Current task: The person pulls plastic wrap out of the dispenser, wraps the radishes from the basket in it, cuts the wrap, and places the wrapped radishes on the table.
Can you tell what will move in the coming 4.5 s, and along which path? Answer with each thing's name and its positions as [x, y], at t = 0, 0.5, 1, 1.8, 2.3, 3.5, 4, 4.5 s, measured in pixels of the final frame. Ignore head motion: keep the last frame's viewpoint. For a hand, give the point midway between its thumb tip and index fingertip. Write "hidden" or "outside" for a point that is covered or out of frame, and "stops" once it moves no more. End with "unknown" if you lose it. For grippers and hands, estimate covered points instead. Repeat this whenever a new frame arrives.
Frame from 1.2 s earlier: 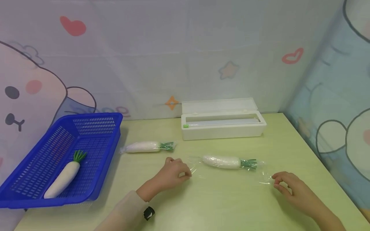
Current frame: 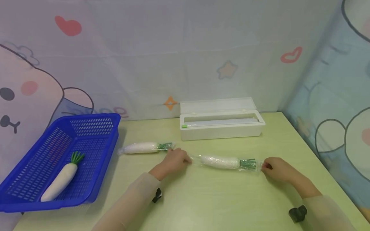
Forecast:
white radish with green top: [225, 163] [225, 163] [226, 162] [225, 162] [223, 154] [183, 175] [160, 165] [145, 161]
clear plastic wrap sheet: [227, 163] [226, 163] [227, 162] [226, 162] [224, 154] [184, 176] [162, 165] [148, 160]
left hand: [187, 159] [185, 156] [193, 149] [190, 161] [189, 148] [174, 143] [137, 153] [123, 157]
right hand: [257, 167] [256, 163] [256, 156] [251, 168] [253, 159] unknown

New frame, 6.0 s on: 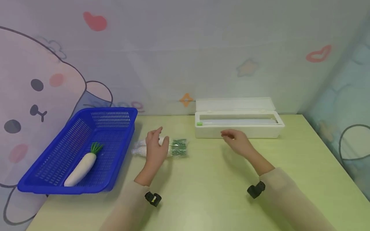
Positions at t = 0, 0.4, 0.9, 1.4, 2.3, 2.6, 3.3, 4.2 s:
clear plastic wrap sheet: hidden hidden hidden [238, 125] [239, 124] [240, 122] [239, 120] [240, 118]
left hand: [165, 131] [192, 111] [206, 114] [205, 124] [204, 120] [205, 117] [205, 112] [205, 106]
right hand: [220, 133] [255, 105] [264, 114] [266, 124] [267, 120] [268, 117] [270, 112] [274, 105]

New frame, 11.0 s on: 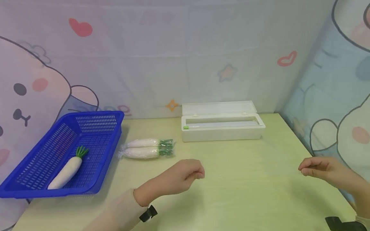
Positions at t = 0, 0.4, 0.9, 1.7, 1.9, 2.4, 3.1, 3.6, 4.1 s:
clear plastic wrap sheet: [240, 154] [235, 162] [234, 163] [233, 164] [232, 165] stops
left hand: [200, 174] [197, 189] [196, 192] [196, 196] [193, 197] [164, 165] [94, 141] [69, 149] unknown
right hand: [292, 168] [280, 182] [271, 187] [268, 189] stops

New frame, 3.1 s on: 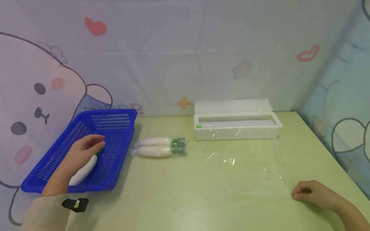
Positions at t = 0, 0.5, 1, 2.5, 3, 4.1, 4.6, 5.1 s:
white radish with green top: [86, 169] [86, 169] [86, 169] [83, 164] [78, 149] [162, 117] [198, 127] [229, 141]
left hand: [109, 139] [85, 147] unknown

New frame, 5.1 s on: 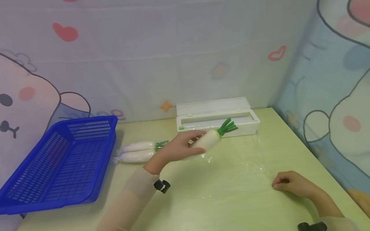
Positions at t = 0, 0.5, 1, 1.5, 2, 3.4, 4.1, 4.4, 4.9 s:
white radish with green top: [209, 140] [228, 154] [233, 168] [235, 171] [234, 172] [230, 165] stops
clear plastic wrap sheet: [228, 165] [227, 167] [227, 179] [228, 180] [229, 181] [229, 175] stops
left hand: [203, 141] [221, 153] [227, 163] [229, 167] [229, 167] [220, 156] [199, 181] [195, 190] [193, 191]

